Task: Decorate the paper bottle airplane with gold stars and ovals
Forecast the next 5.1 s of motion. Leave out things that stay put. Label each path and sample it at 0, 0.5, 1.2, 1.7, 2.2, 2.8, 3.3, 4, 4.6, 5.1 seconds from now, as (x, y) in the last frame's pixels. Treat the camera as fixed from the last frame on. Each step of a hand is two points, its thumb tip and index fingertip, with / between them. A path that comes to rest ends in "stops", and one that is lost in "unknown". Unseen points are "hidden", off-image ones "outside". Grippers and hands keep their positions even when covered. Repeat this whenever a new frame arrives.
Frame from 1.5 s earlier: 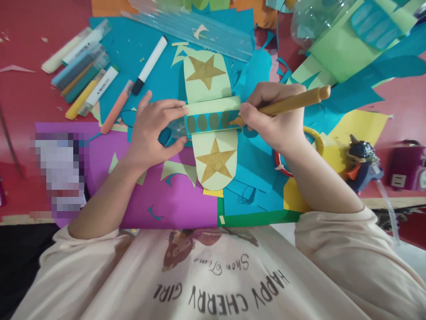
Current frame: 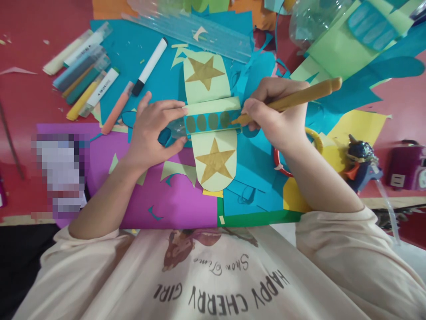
gold marker pen: (288, 101) (295, 97) (279, 108) (275, 111) (275, 111) (278, 108) (280, 106) (277, 109) (286, 104) (282, 109)
paper bottle airplane with gold stars: (209, 121) (202, 119) stops
left hand: (185, 135)/(189, 115) (180, 134)/(181, 111) (179, 135)/(186, 112) (179, 134)/(186, 112) (179, 133)/(185, 111) (179, 133)/(186, 111) (180, 133)/(185, 111) (179, 134)/(185, 111) (180, 134)/(185, 112) (168, 126)/(183, 110)
right hand: (239, 99)/(258, 119) (248, 90)/(257, 100) (236, 97)/(252, 116) (231, 103)/(251, 121) (227, 110)/(247, 121) (230, 109)/(250, 120) (234, 97)/(249, 113) (229, 107)/(250, 120) (238, 99)/(246, 114) (240, 99)/(248, 114)

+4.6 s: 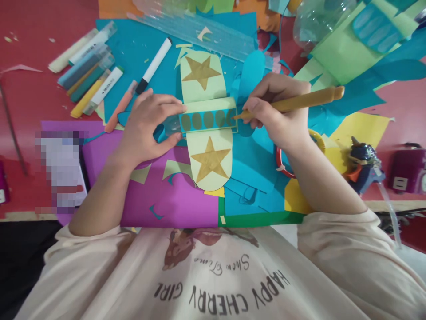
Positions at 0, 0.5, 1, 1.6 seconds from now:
gold marker pen: (290, 104) (286, 109) (279, 112) (285, 106)
left hand: (183, 133)/(188, 111) (171, 125)/(186, 109) (180, 125)/(189, 106) (180, 124)/(189, 106)
right hand: (242, 98)/(250, 114) (244, 99)/(252, 114) (234, 101)/(250, 119) (239, 101)/(253, 120)

